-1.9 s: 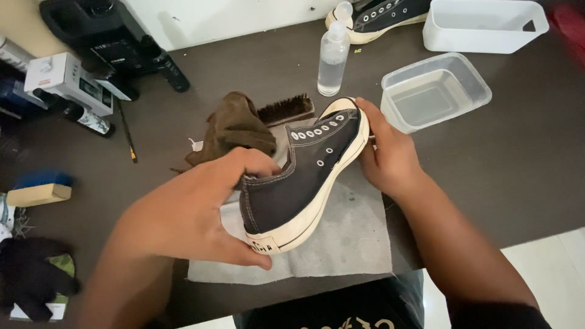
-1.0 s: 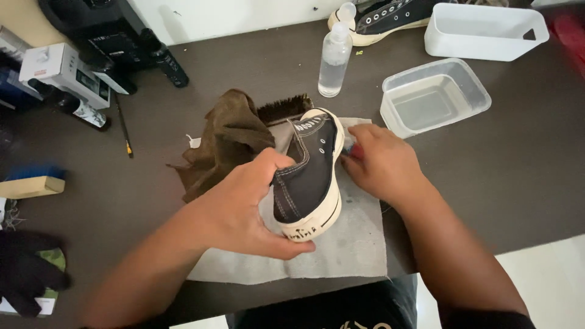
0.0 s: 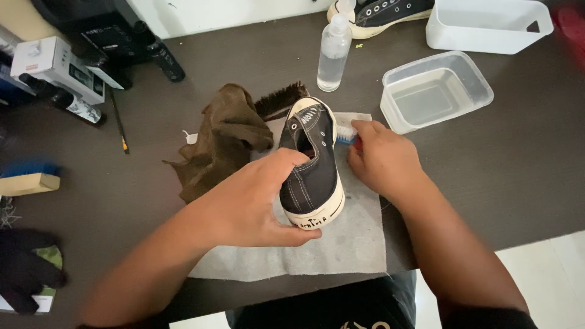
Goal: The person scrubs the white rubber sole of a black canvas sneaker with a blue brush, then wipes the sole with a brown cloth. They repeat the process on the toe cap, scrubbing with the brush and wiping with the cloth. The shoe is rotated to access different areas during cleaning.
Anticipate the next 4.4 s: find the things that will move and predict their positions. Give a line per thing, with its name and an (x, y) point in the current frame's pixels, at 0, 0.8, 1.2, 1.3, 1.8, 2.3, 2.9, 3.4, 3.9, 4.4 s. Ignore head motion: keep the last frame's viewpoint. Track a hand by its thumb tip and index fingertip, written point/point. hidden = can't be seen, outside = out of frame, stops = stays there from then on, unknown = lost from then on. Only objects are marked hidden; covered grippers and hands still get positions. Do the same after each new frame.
black canvas sneaker: (311, 164) (311, 155) (315, 160) (317, 163) (324, 171) stops
blue brush with red handle: (354, 140) (352, 139) (376, 143) (391, 137) (455, 97) (438, 105) (434, 106) (433, 105) (438, 95) (439, 94)
left hand: (314, 236)/(309, 162) (320, 187)/(301, 161) (322, 196)/(306, 170) (326, 210)/(311, 177) (352, 263)/(336, 242) (349, 264)/(330, 247) (349, 265)/(332, 247) (350, 266)/(332, 247) (356, 260)/(331, 244) (352, 263)/(330, 245)
right hand: (353, 150)/(355, 124) (355, 143)/(359, 143) (384, 142)/(386, 131) (396, 138)/(399, 128) (445, 101)/(458, 73) (428, 107)/(440, 89) (424, 108)/(436, 94) (421, 109)/(431, 97) (428, 96)/(439, 83) (427, 99)/(438, 82)

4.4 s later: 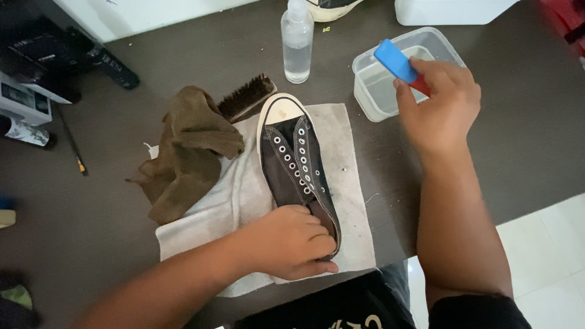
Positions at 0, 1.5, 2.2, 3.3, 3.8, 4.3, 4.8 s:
blue brush with red handle: (412, 78) (423, 82) stops
left hand: (338, 269)/(314, 252) (334, 255)/(316, 249) (336, 263)/(321, 247) (308, 201)/(286, 177) (279, 193)/(268, 192) (265, 185)/(265, 174) (296, 180)/(311, 160)
right hand: (401, 84)/(411, 65) (411, 82)/(424, 66) (414, 81)/(427, 66) (416, 81)/(429, 66) (415, 81)/(427, 67) stops

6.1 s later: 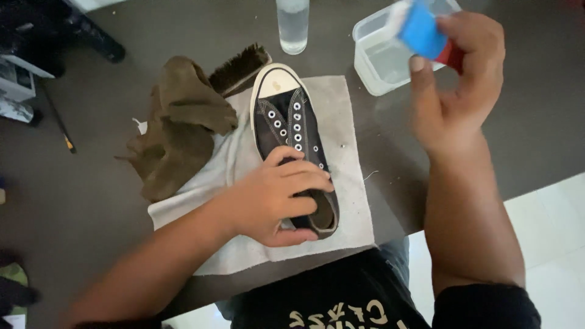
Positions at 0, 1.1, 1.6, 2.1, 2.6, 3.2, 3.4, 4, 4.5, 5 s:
black canvas sneaker: (294, 151) (303, 130) (305, 134) (304, 132) (305, 135) (305, 134) (305, 133) (303, 128) (298, 129) (300, 125)
blue brush with red handle: (442, 49) (391, 203) (370, 217) (349, 234) (355, 227) (347, 238) (372, 198) (361, 212) (383, 195) (353, 210)
left hand: (317, 235)/(302, 213) (364, 206)/(342, 200) (348, 200)/(329, 201) (343, 203)/(323, 204) (342, 205)/(317, 207) (338, 206)/(315, 208) (338, 204)/(313, 208) (345, 197)/(322, 203) (349, 182)/(334, 188) (349, 177)/(333, 185)
right hand: (419, 60)/(440, 29) (397, 184)/(411, 197) (388, 189)/(397, 201) (365, 207)/(382, 210) (361, 197)/(374, 208) (355, 203)/(368, 210) (373, 182)/(379, 193) (367, 190)/(383, 206) (394, 179)/(404, 200) (378, 179)/(392, 205)

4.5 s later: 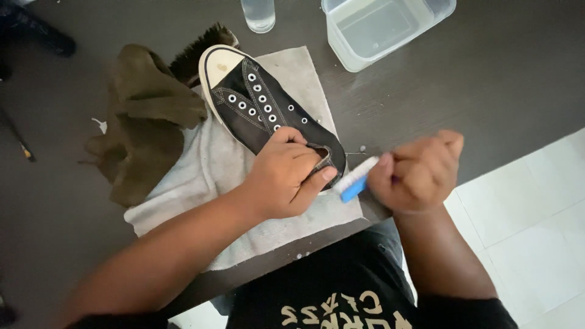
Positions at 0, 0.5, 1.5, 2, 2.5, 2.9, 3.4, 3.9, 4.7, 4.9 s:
blue brush with red handle: (367, 179) (336, 198) (362, 177) (356, 182) (317, 215) (361, 173) (314, 219) (345, 187) (352, 180) (312, 221)
left hand: (329, 169)/(315, 176) (329, 164)/(314, 174) (323, 160)/(306, 181) (321, 161)/(304, 181) (319, 162)/(303, 181) (318, 164)/(301, 184) (315, 162)/(299, 182) stops
right hand: (377, 161)/(388, 183) (360, 163)/(377, 188) (377, 158)/(384, 174) (365, 162)/(372, 176) (343, 181)/(358, 194) (376, 147)/(387, 170) (339, 187)/(350, 197) (362, 166)/(368, 181) (363, 156)/(370, 177) (333, 184)/(343, 193)

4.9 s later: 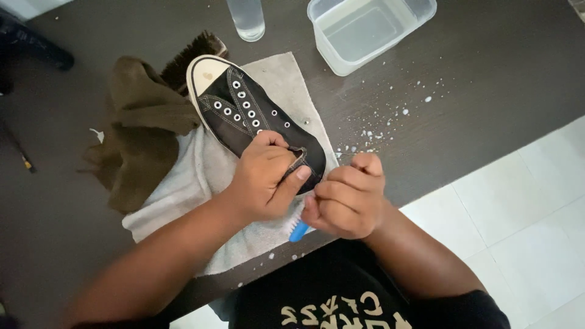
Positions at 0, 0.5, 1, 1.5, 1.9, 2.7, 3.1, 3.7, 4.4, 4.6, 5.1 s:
black canvas sneaker: (256, 122) (255, 125) (254, 127) (254, 125) (253, 123) (251, 121) (248, 123) (247, 125) (244, 123) (245, 125) (240, 126)
blue brush with red handle: (304, 223) (341, 174) (344, 162) (327, 199) (343, 178) (315, 207) (335, 185) (342, 174) (296, 219) (338, 183) (307, 87)
left hand: (302, 164)/(289, 187) (298, 172)/(284, 192) (291, 175)/(274, 197) (295, 172)/(279, 192) (303, 157)/(294, 178) (299, 159)/(289, 181) (296, 160)/(285, 182) (296, 162)/(285, 183) (298, 164)/(282, 184) (297, 166)/(282, 186) (289, 168)/(268, 188)
right hand: (324, 187)/(334, 195) (343, 154)/(356, 176) (345, 138)/(354, 164) (335, 162)/(351, 184) (348, 163)/(365, 179) (328, 178)/(338, 194) (358, 159)/(366, 171) (341, 158)/(358, 179) (307, 183)/(322, 201) (344, 151)/(353, 172) (307, 97)/(307, 81)

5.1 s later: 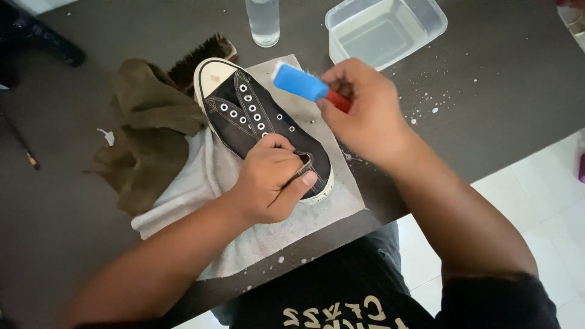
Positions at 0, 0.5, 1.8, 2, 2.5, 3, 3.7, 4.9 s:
black canvas sneaker: (262, 128) (259, 129) (266, 167) (244, 128) (248, 127) (255, 131) (256, 129) (267, 126)
blue brush with red handle: (325, 92) (306, 92) (309, 95) stops
brown cloth: hidden hidden (270, 70) (416, 119) (308, 196) (326, 191) (323, 192) (480, 73)
left hand: (310, 171)/(287, 189) (308, 174)/(281, 190) (304, 183)/(286, 191) (298, 178)/(288, 186) (285, 175)/(285, 186) (291, 167)/(278, 190) (291, 164)/(278, 191) (312, 198)/(285, 196)
right hand: (325, 102)/(326, 87) (307, 98)/(318, 93) (411, 32)/(409, 52) (430, 52)/(414, 56) (296, 246)/(272, 221) (298, 240)/(285, 233) (320, 217)/(314, 208) (492, 29)/(525, 7)

